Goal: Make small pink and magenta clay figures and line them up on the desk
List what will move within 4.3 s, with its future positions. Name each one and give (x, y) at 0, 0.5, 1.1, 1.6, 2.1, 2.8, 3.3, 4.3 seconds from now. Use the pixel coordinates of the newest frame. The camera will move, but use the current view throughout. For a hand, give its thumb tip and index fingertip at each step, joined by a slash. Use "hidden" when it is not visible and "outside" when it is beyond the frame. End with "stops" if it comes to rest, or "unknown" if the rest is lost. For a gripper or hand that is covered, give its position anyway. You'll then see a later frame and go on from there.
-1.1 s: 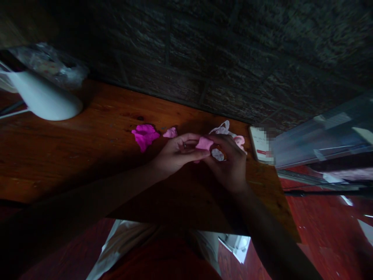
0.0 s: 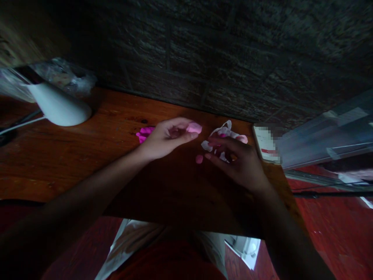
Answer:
larger pink clay block (figure body): (194, 128) (199, 145) (202, 145) (203, 147) stops
small pink clay piece (figure head): (199, 159) (215, 144) (213, 143) (212, 142) (211, 141) stops
left hand: (200, 138)/(199, 129) (202, 154)/(202, 144) (207, 156)/(204, 145) (208, 158)/(205, 147) (208, 157)/(204, 145) (210, 153)/(211, 145) (211, 150)/(210, 143) (209, 148)/(208, 134)
right hand: (205, 156)/(204, 139) (214, 151)/(212, 142) (214, 149)/(211, 137) (211, 149)/(212, 140) (212, 147)/(210, 135) (212, 145)/(213, 134) (212, 146)/(214, 135) (212, 147)/(215, 129)

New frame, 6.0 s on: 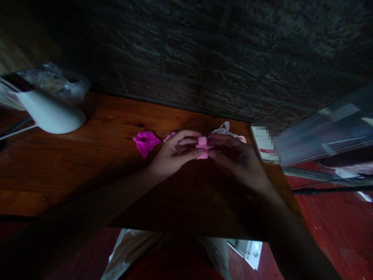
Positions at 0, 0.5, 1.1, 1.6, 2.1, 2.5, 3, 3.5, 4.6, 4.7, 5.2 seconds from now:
larger pink clay block (figure body): (202, 152) (202, 154) (205, 154) (203, 156) (191, 156) (190, 158) (191, 160) (192, 159) (196, 151) stops
small pink clay piece (figure head): (202, 141) (201, 143) (204, 143) (202, 143) (202, 151) (201, 155) (201, 157) (202, 154) (207, 148) (206, 149) (205, 151)
left hand: (207, 153)/(203, 138) (203, 139)/(201, 137) (206, 145)/(206, 140) (207, 146)/(202, 139) (205, 145)/(202, 149) (203, 147)/(201, 155) (203, 150)/(200, 158) (203, 146)/(202, 152) (207, 158)/(209, 146) (205, 160)/(208, 147) (202, 158)/(205, 146)
right hand: (209, 154)/(209, 137) (201, 161)/(203, 143) (203, 159)/(205, 141) (208, 153)/(206, 142) (207, 157)/(203, 146) (204, 160)/(200, 153) (202, 162)/(200, 156) (205, 158)/(202, 151) (210, 154)/(206, 145) (209, 155)/(205, 147) (208, 155)/(206, 149)

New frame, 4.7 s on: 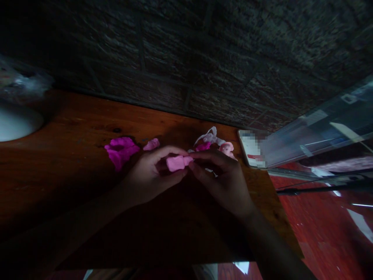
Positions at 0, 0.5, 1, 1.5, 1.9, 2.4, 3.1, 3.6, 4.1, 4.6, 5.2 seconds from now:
small pink clay piece (figure head): (188, 160) (187, 162) (188, 167) (188, 168) (189, 167) (188, 168) (188, 169) (188, 171) (188, 171) (188, 164) (188, 168)
left hand: (187, 172)/(191, 157) (184, 170)/(188, 156) (183, 174)/(189, 162) (181, 175)/(190, 166) (183, 174)/(189, 164) (182, 172)/(189, 167) (182, 172)/(189, 167) (186, 177)/(189, 169) (187, 179)/(190, 168) (185, 172)/(184, 160) (185, 175)/(187, 166)
right hand: (192, 166)/(187, 158) (191, 167)/(188, 160) (189, 172)/(187, 165) (188, 174)/(186, 167) (192, 166)/(189, 164) (186, 170)/(189, 166) (185, 169)/(187, 166) (186, 173)/(185, 163) (191, 177)/(185, 162) (195, 173)/(189, 158) (193, 173)/(187, 168)

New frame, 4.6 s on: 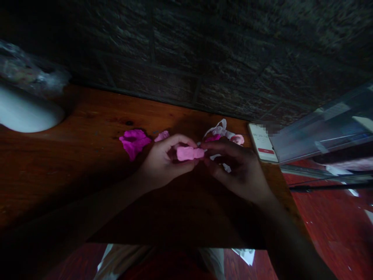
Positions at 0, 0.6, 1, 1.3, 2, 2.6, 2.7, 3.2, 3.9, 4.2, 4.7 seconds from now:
larger pink clay block (figure body): (185, 153) (187, 157) (185, 157) (187, 158) (188, 158) (187, 160) (184, 157) (204, 159) (203, 163) stops
small pink clay piece (figure head): (199, 153) (199, 157) (199, 157) (199, 158) (200, 159) (200, 159) (198, 154) (208, 146) (204, 150) stops
left hand: (197, 161)/(196, 149) (196, 165)/(198, 155) (194, 163)/(198, 154) (196, 164)/(199, 155) (194, 166)/(199, 159) (195, 165)/(199, 158) (197, 162)/(196, 154) (204, 171)/(202, 149) (202, 167)/(203, 144) (203, 167)/(204, 145) (204, 168)/(205, 147)
right hand: (207, 162)/(200, 148) (205, 162)/(199, 157) (204, 162)/(198, 155) (204, 162)/(199, 158) (204, 164)/(198, 155) (205, 164)/(200, 153) (206, 163)/(200, 150) (213, 150)/(212, 140) (208, 152)/(207, 141) (208, 151)/(207, 141) (205, 152)/(206, 144)

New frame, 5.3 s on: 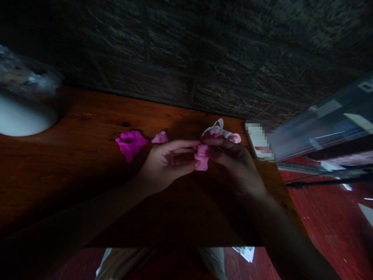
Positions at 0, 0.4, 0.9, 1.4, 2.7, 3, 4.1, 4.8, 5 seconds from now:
larger pink clay block (figure body): (201, 163) (201, 161) (201, 161) (201, 162) (195, 161) (196, 161) (195, 161) stops
left hand: (202, 166)/(201, 145) (202, 166)/(201, 145) (203, 166)/(201, 145) (202, 165)/(200, 144) (198, 152)/(197, 140) (200, 156)/(198, 144) (198, 153)/(196, 141) (198, 150)/(196, 140) (198, 149)/(195, 141)

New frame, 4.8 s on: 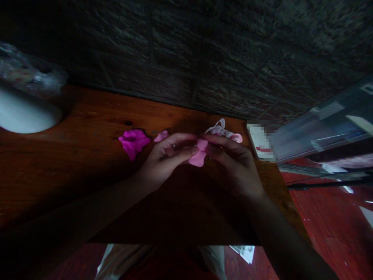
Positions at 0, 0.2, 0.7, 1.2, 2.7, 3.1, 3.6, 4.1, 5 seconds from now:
larger pink clay block (figure body): (198, 159) (195, 159) (192, 155) (192, 158) (202, 157) (202, 155) (200, 155) (187, 164) (189, 167)
small pink clay piece (figure head): (202, 145) (201, 146) (205, 150) (206, 155) (205, 143) (204, 142) (201, 143) (189, 153) (193, 162)
rough pink clay lump: (161, 136) (161, 136) (161, 136) (161, 136) hidden hidden hidden (164, 137) (181, 144)
left hand: (200, 150)/(198, 140) (200, 149)/(197, 141) (204, 156)/(203, 148) (203, 170)/(199, 154) (206, 169)/(201, 151) (205, 168)/(199, 152) (204, 167)/(197, 144) (167, 141)/(170, 137) (187, 154)/(188, 140)
right hand: (205, 149)/(205, 138) (205, 149)/(204, 138) (203, 161)/(201, 143) (203, 165)/(202, 150) (210, 150)/(206, 140) (210, 151)/(205, 138) (202, 155)/(202, 140) (190, 163)/(189, 146) (192, 170)/(191, 144)

